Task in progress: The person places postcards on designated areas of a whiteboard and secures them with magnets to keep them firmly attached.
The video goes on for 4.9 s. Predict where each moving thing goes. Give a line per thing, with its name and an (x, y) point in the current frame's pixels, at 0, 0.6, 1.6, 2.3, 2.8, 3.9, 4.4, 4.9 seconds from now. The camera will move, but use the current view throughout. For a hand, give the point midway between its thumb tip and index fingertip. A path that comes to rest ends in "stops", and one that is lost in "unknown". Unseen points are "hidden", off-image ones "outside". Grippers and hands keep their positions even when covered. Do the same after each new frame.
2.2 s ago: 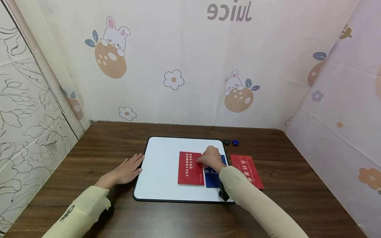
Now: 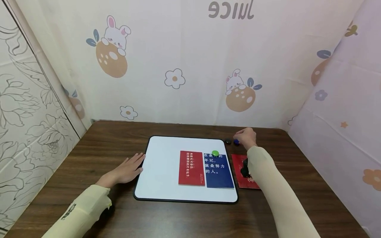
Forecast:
round blue magnet: (236, 141) (236, 141) (237, 142) (237, 142) (236, 142) (230, 142) (224, 142) (215, 143)
right hand: (241, 137) (246, 141) (245, 142) (247, 142) (247, 142) (240, 141) (232, 142) (222, 143)

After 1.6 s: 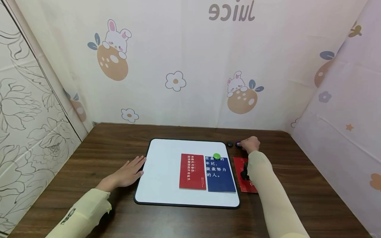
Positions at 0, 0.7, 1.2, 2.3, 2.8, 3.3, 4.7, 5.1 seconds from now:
round blue magnet: (238, 144) (238, 144) (238, 145) (232, 145) (225, 145) (216, 146) (196, 151) (195, 153)
right hand: (247, 145) (249, 144) (249, 144) (242, 144) (233, 144) (224, 145) (203, 150) (202, 151)

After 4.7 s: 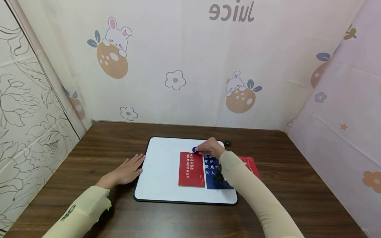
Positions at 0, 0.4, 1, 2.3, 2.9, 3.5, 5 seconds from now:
right hand: (202, 148) (201, 149) (199, 151) (198, 151) (198, 150) (199, 150) (216, 147)

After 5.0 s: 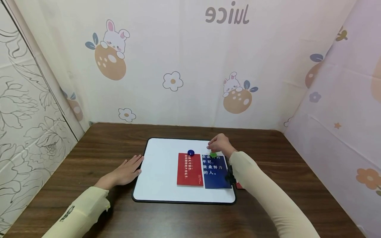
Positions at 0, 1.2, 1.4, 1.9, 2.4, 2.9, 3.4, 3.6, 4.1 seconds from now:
right hand: (214, 146) (224, 146) (226, 146) (232, 147) (239, 149) (246, 152) (253, 154) (255, 156) (258, 162)

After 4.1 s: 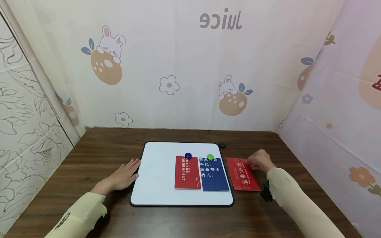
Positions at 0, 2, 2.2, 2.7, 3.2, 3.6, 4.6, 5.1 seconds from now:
red postcard with four large characters: (242, 174) (243, 174) (243, 174) (245, 171) (245, 167) (243, 164) (229, 162) (223, 161)
right hand: (255, 163) (253, 166) (254, 167) (257, 163) (256, 160) (255, 157) (242, 153) (236, 152)

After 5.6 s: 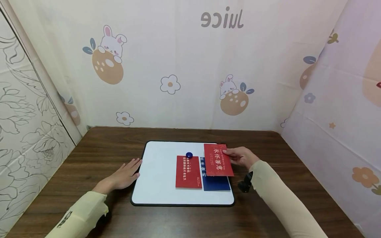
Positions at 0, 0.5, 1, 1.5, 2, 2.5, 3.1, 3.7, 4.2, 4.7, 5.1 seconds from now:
red postcard with four large characters: (218, 160) (213, 159) (207, 159) (201, 159) (196, 159) (190, 160) (183, 161) (176, 163) (168, 164) (163, 165) (161, 167)
right hand: (230, 151) (226, 150) (220, 150) (214, 150) (209, 150) (204, 150) (197, 151) (190, 152) (183, 153) (179, 153) (178, 155)

